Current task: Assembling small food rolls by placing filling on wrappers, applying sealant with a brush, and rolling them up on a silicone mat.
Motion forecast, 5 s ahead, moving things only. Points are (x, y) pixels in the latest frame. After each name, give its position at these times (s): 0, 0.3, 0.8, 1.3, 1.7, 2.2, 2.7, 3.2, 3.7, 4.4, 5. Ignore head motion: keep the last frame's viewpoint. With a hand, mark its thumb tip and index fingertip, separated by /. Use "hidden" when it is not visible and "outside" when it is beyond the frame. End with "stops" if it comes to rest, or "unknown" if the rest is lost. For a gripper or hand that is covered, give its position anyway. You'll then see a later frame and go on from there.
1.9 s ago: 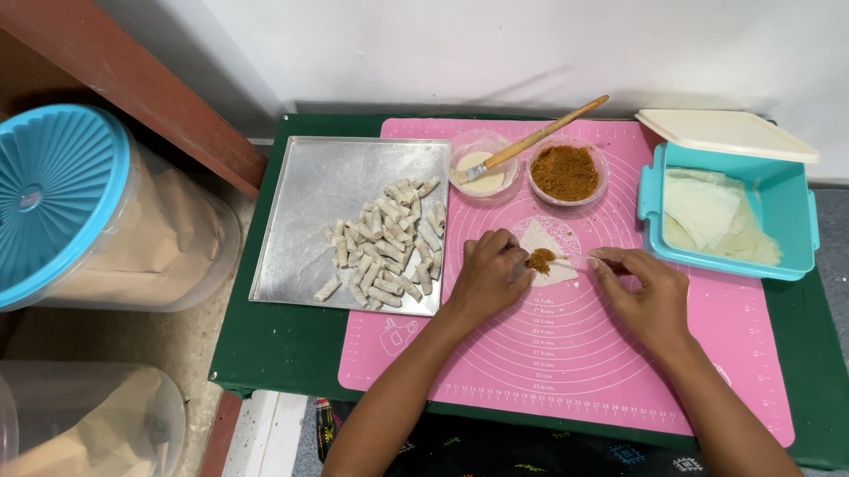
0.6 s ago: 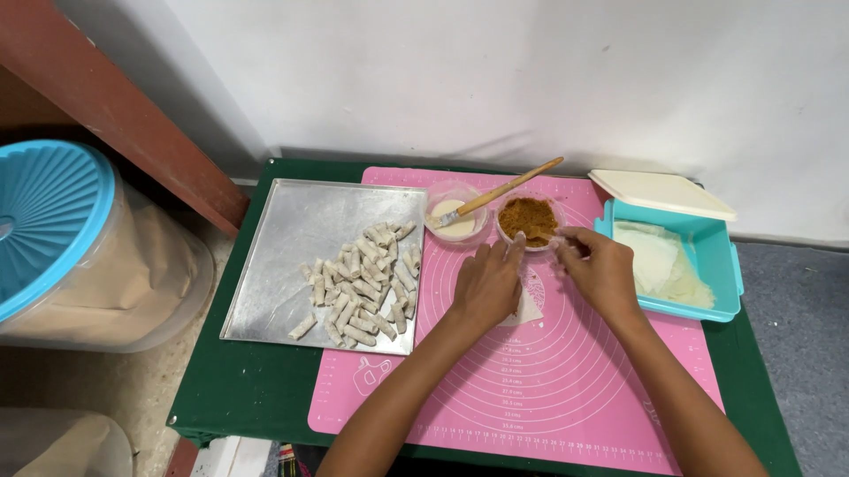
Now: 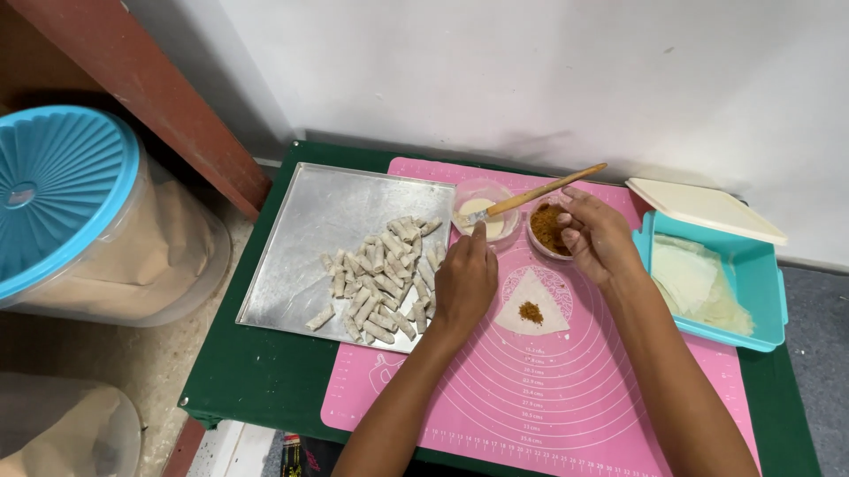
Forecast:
wooden-handled pastry brush: (529, 195) (533, 200) (539, 224) (627, 247) (637, 282) (628, 287) (629, 289) (646, 280) (584, 208) (534, 196) (534, 196)
left hand: (489, 250)/(484, 228) (474, 252)/(474, 236) (477, 247)/(474, 238) (478, 244)/(469, 221) (522, 286)/(512, 288) (520, 291)/(510, 292) (519, 290)/(509, 290) (518, 290)/(509, 290) (487, 263)/(487, 239) (485, 261)/(484, 239) (486, 259)/(489, 250)
right hand: (566, 204)/(562, 194) (547, 190)/(554, 193) (557, 227)/(555, 222) (667, 245)/(653, 241) (675, 281)/(668, 279) (659, 289)/(655, 285) (661, 293)/(657, 288) (685, 284)/(680, 283) (623, 200)/(616, 204) (584, 197)/(575, 196) (492, 325)/(507, 317)

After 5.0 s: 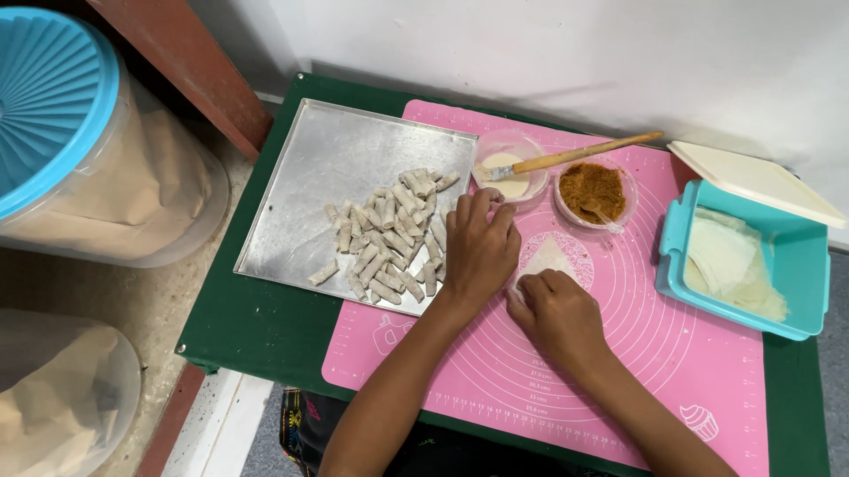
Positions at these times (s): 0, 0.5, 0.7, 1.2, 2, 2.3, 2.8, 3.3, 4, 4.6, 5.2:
left hand: (507, 223)/(511, 213) (543, 290)/(538, 273) (543, 298)/(536, 278) (541, 299)/(539, 275) (543, 299)/(540, 276) (540, 304)/(541, 276) (537, 307)/(539, 292) (545, 301)/(535, 301) (540, 289)/(532, 288) (542, 289)/(536, 288) (540, 286)/(532, 280)
right hand: (506, 294)/(523, 286) (555, 294)/(565, 297) (560, 297)/(570, 302) (570, 297)/(588, 297) (559, 296)/(560, 294) (554, 295)/(556, 294) (568, 291)/(569, 279) (568, 291)/(566, 279) (562, 288)/(575, 294) (562, 296)/(569, 287) (564, 284)/(568, 280)

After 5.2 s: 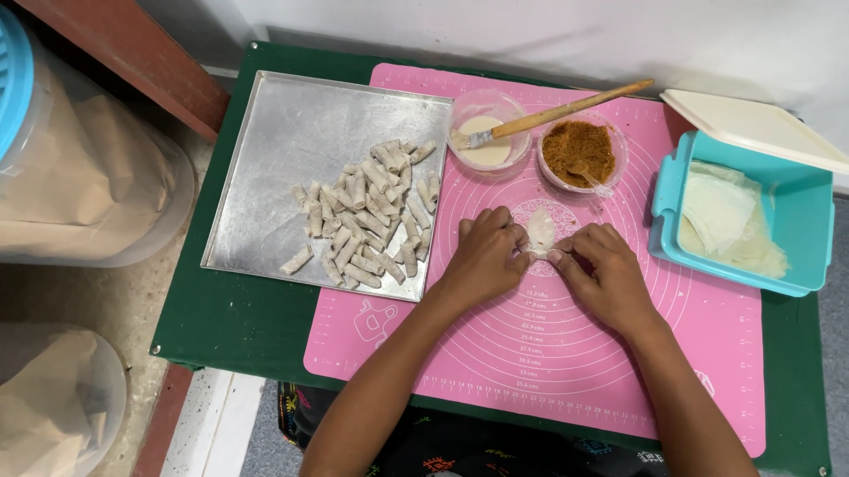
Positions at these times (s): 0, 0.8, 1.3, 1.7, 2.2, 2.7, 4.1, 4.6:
triangular pastry wrapper: (540, 240) (541, 236) (541, 233) (539, 234) (541, 231) (544, 226) (548, 214) (535, 223)
left hand: (527, 260)/(518, 253) (529, 257)/(525, 252) (527, 251)/(526, 248) (527, 243)/(525, 241) (531, 240)/(530, 235) (532, 235)/(531, 227) (531, 227)/(530, 198) (522, 233)/(522, 211)
right hand: (551, 257)/(555, 252) (548, 258)/(551, 249) (550, 246)/(555, 241) (544, 255)/(551, 240) (551, 245)/(554, 234) (550, 239)/(553, 224) (554, 227)/(555, 215) (547, 232)/(545, 215)

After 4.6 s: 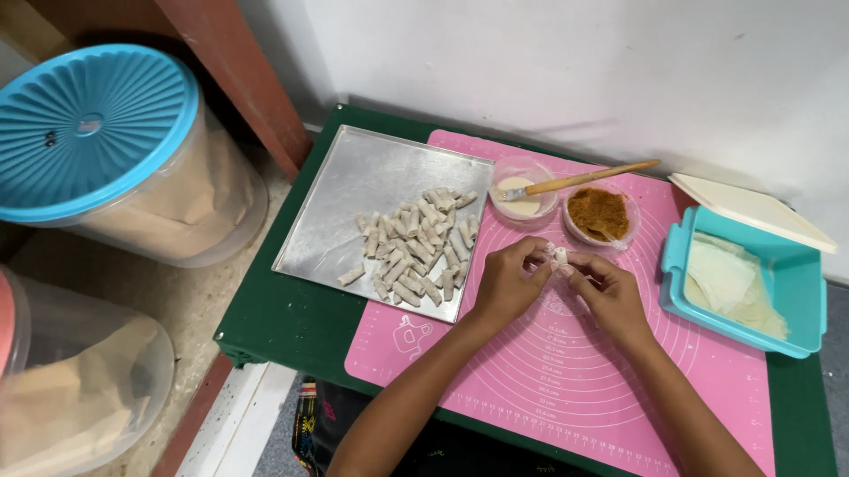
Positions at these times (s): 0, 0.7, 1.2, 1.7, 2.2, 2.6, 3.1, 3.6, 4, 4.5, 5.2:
triangular pastry wrapper: (558, 260) (457, 265) hidden hidden hidden hidden hidden hidden hidden hidden hidden
triangular pastry wrapper: hidden hidden hidden (730, 269) (724, 273) (717, 279) (638, 275) (565, 287) stops
left hand: (547, 267)/(548, 249) (447, 271)/(451, 266) (497, 270)/(503, 268) (662, 281)/(663, 273) (696, 291)/(699, 282) (685, 288)/(694, 276) (643, 285)/(639, 251) (544, 282)/(547, 261) (544, 279)/(540, 269) (568, 239)/(563, 252) (571, 240)/(571, 241)
right hand: (568, 269)/(567, 255) (459, 258)/(466, 252) (536, 269)/(533, 264) (708, 279)/(716, 275) (723, 290)/(735, 284) (757, 277)/(748, 276) (675, 257)/(661, 260) (575, 298)/(579, 288) (592, 284)/(603, 287) (618, 237)/(633, 241) (622, 228)/(627, 223)

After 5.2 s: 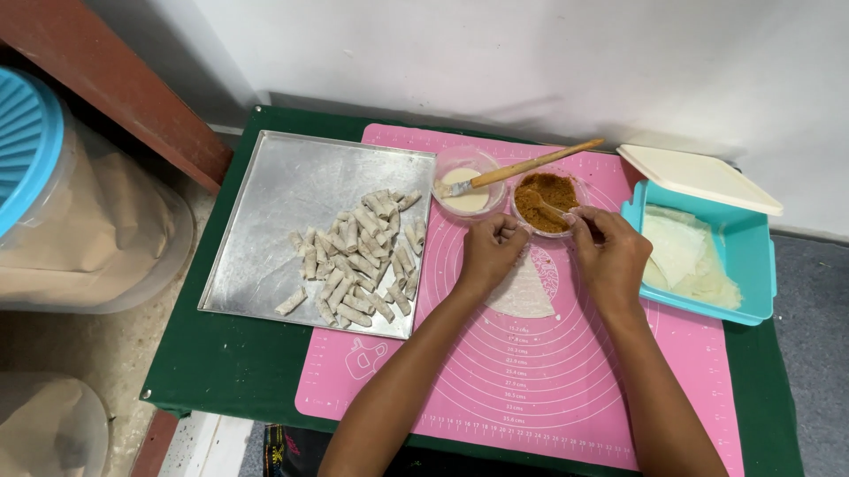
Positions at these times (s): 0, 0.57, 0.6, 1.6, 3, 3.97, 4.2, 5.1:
small clear plastic spoon: (557, 212) (551, 221) (551, 221) (560, 244) (547, 296) (584, 237) (567, 225) (564, 225)
left hand: (523, 235)/(524, 235) (526, 237)/(527, 237) (526, 237)/(527, 237) (511, 274)/(506, 250) (517, 306)/(510, 282) (523, 262)/(519, 220) (531, 267)/(534, 227) (470, 217)/(475, 229)
right hand: (572, 219)/(577, 213) (565, 233)/(565, 226) (565, 233)/(564, 226) (592, 258)/(597, 249) (576, 307)/(578, 296) (616, 257)/(616, 248) (586, 237)/(590, 227) (551, 159)/(551, 161)

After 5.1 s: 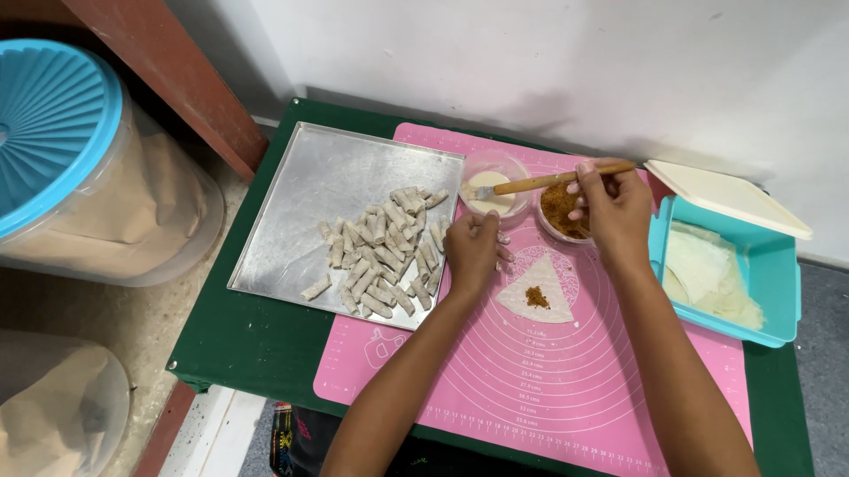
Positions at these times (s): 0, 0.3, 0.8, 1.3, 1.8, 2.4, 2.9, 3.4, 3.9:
wooden-handled pastry brush: (547, 180) (553, 192) (611, 222) (657, 265) (655, 280) (658, 286) (652, 248) (554, 182) (553, 176)
left hand: (498, 216)/(501, 229) (493, 218)/(498, 228) (492, 216)/(496, 223) (517, 259)/(520, 254) (529, 273)/(525, 265) (527, 272)/(523, 267) (513, 242)/(509, 226) (500, 239)/(489, 209) (502, 244)/(500, 233)
right hand: (583, 165)/(582, 167) (582, 204)/(586, 195) (671, 226)/(660, 225) (730, 272)/(711, 272) (716, 289)/(706, 288) (718, 296)/(714, 293) (728, 255)/(708, 255) (600, 167)/(589, 173) (587, 223)/(615, 207)

